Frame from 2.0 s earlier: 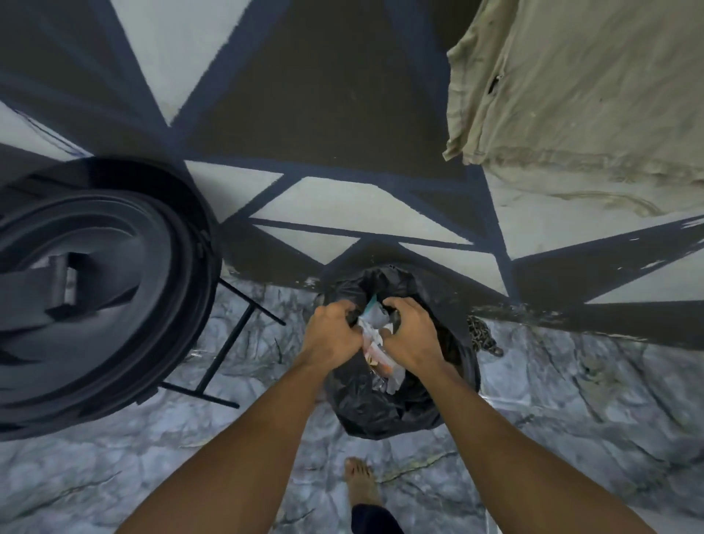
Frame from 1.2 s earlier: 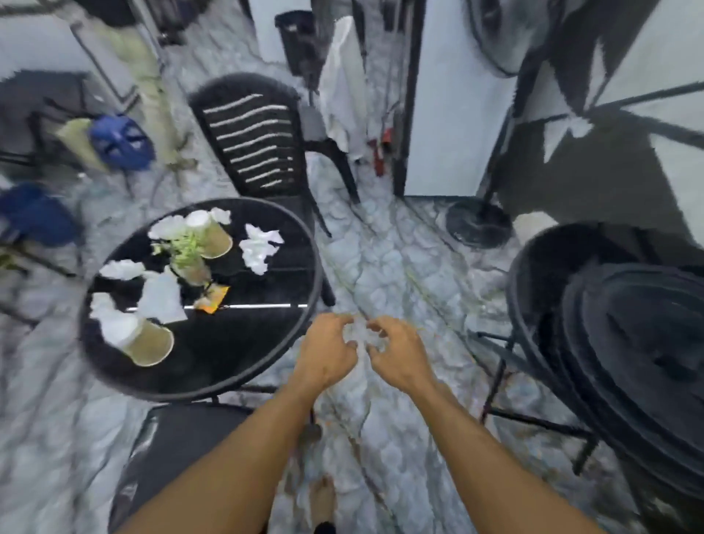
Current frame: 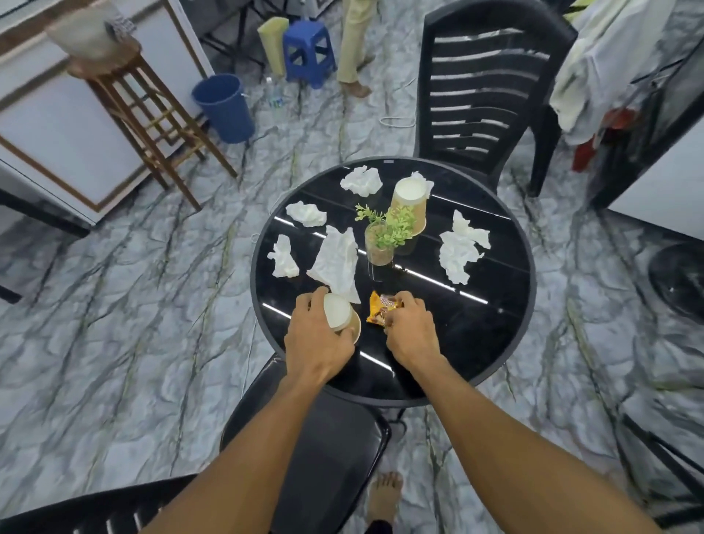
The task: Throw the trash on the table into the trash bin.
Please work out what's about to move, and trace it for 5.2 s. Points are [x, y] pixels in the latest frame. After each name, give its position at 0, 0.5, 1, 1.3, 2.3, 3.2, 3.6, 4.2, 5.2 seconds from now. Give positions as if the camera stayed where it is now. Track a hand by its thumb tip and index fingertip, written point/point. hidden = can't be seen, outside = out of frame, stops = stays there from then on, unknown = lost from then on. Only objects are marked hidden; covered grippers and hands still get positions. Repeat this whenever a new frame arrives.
brown paper cup: [342, 317] [511, 370] outside hidden hidden hidden hidden hidden hidden
orange snack wrapper: [381, 308] [541, 361] outside hidden hidden hidden hidden hidden hidden
small crumpled white tissue: [283, 258] [283, 258] [283, 258] [283, 258] [283, 258] [283, 258] [283, 258] [288, 256] [566, 392]
large white tissue: [337, 262] [337, 262] [337, 262] [337, 262] [337, 262] [337, 262] [337, 262] [336, 251] [586, 400]
left hand: [352, 328]/[327, 290] [506, 375]/[485, 319] outside unknown
right hand: [391, 329]/[388, 322] [540, 375]/[533, 376] outside unknown

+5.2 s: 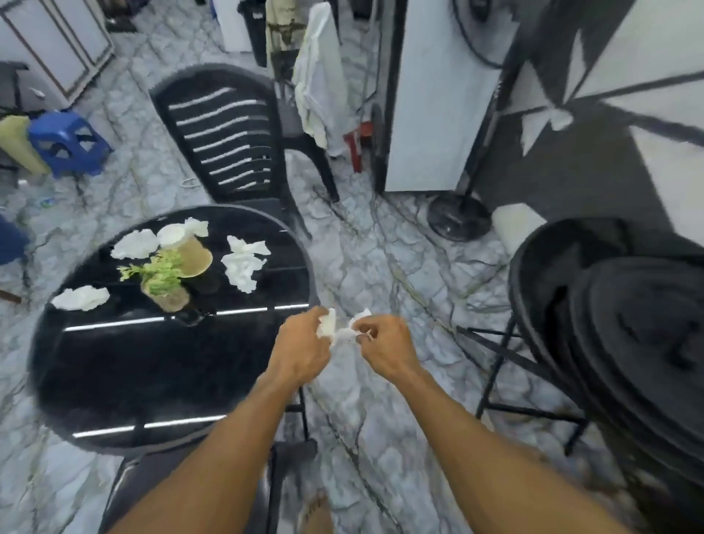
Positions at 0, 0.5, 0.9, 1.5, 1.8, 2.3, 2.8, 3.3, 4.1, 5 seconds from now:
small crumpled white tissue: [328, 326] outside outside outside hidden hidden hidden hidden hidden hidden
large white tissue: [355, 325] outside outside outside hidden hidden hidden hidden hidden hidden
crumpled white tissue: [241, 272] [241, 272] [241, 272] [241, 272] [241, 272] [241, 272] [241, 272] [241, 272] [256, 271] [353, 289]
crumpled white tissue: [249, 248] [249, 248] [249, 248] [249, 248] [249, 248] [249, 248] [249, 248] [249, 248] [253, 255] [373, 311]
left hand: [322, 338]/[331, 318] outside outside outside outside [691, 452]/[679, 431] [288, 308]/[291, 290] [234, 276]/[226, 255] [246, 284]/[254, 278] [347, 300]/[354, 288]
right hand: [362, 340]/[353, 333] outside outside outside outside outside/[703, 430] [313, 298]/[303, 282] [253, 258]/[244, 248] [268, 259]/[256, 259] [392, 303]/[382, 305]

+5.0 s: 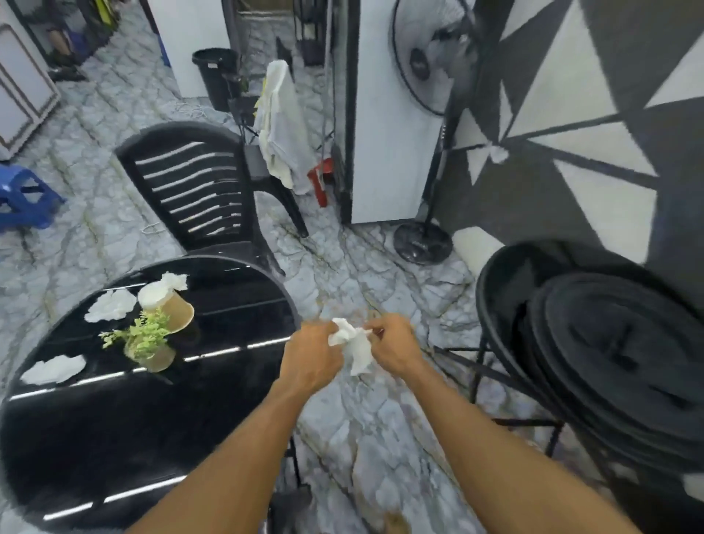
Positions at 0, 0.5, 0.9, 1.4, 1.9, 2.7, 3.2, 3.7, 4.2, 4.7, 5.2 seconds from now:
crumpled white tissue: [342, 333] [691, 499] outside outside hidden hidden hidden hidden hidden hidden hidden
crumpled white tissue: [361, 350] outside outside outside hidden hidden hidden hidden hidden hidden hidden
brown paper cup: [166, 306] [166, 306] [166, 306] [166, 306] [166, 306] [166, 306] [166, 306] [177, 296] [192, 276] [289, 279] [554, 377]
left hand: [338, 344]/[342, 331] [693, 518]/[686, 498] outside outside outside [394, 385]/[386, 361] [227, 344]/[216, 328] [177, 290]/[156, 276] [195, 276]/[183, 266] [290, 295]/[289, 262] [542, 396]/[547, 364]
right hand: [378, 340]/[369, 344] outside outside outside outside [418, 368]/[405, 353] [236, 335]/[224, 326] [192, 304]/[185, 282] [198, 300]/[192, 277] [291, 300]/[288, 268] [540, 399]/[557, 355]

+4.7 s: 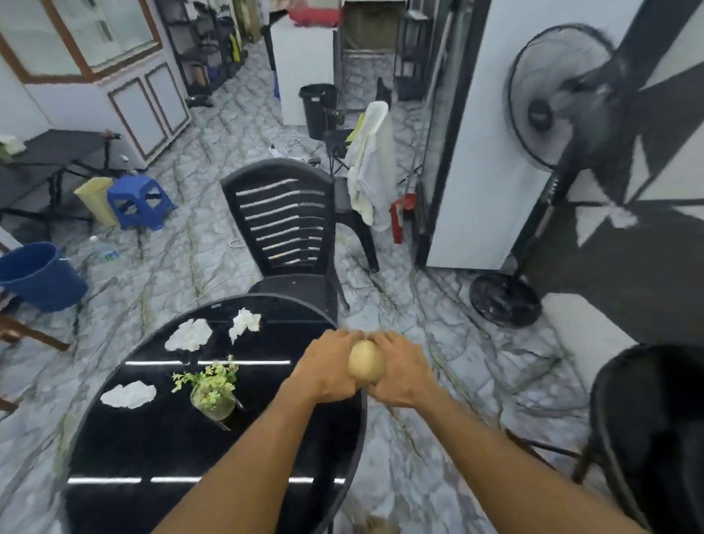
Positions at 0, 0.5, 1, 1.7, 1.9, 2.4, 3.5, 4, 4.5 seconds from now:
brown paper cup: [366, 362] outside outside outside stops
crumpled white tissue: [189, 335] [189, 335] [189, 335] [189, 335] [189, 335] [189, 335] [189, 335] [202, 328] [244, 300]
small crumpled white tissue: [244, 323] [244, 323] [244, 323] [244, 323] [244, 323] [244, 323] [247, 326] [247, 342] [269, 313]
left hand: [365, 385]/[368, 341] outside unknown
right hand: [365, 388]/[366, 346] outside unknown

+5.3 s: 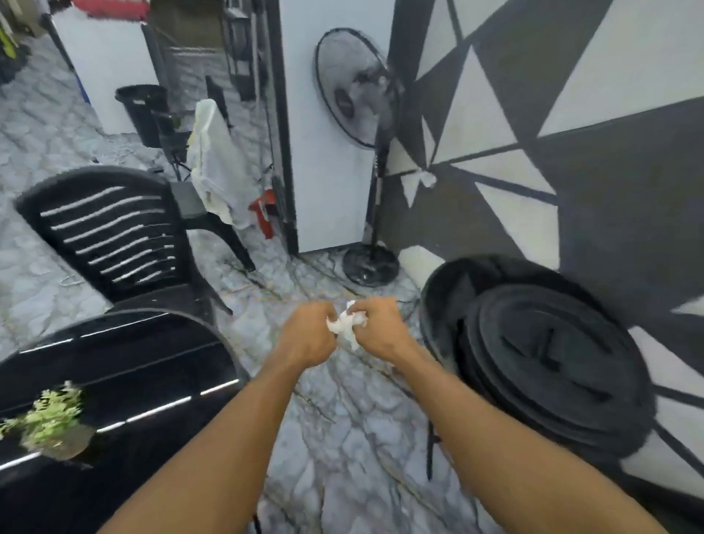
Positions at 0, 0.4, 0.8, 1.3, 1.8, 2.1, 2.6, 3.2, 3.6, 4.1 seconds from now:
crumpled white tissue: [336, 326] [598, 417] outside outside hidden hidden hidden hidden hidden hidden
small crumpled white tissue: [352, 323] outside outside outside hidden hidden hidden hidden hidden hidden
left hand: [330, 333]/[336, 320] [594, 426]/[601, 423] outside outside outside outside [543, 430]/[533, 414] [148, 440]/[132, 411] outside outside
right hand: [360, 327]/[349, 321] [631, 445]/[622, 428] outside outside outside outside [559, 440]/[546, 419] [161, 430]/[147, 405] outside outside

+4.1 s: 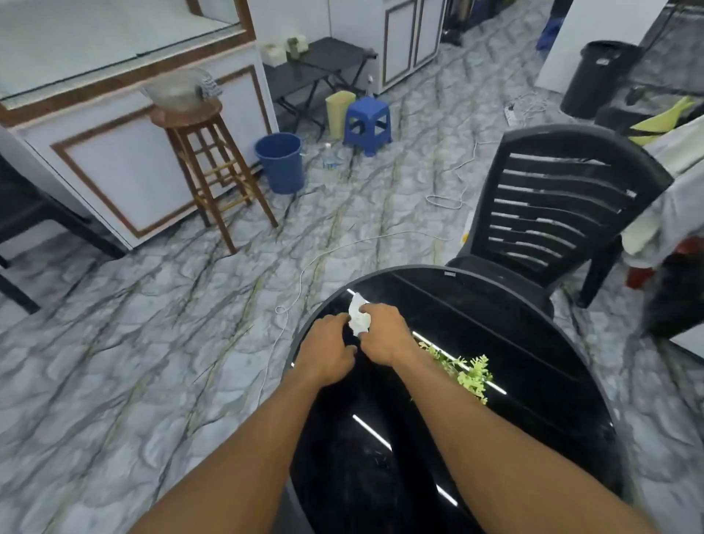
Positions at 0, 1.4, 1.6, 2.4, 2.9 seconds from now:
crumpled white tissue: [359, 314] outside hidden hidden hidden
left hand: [354, 350]/[351, 321] outside unknown
right hand: [363, 337]/[362, 313] outside unknown

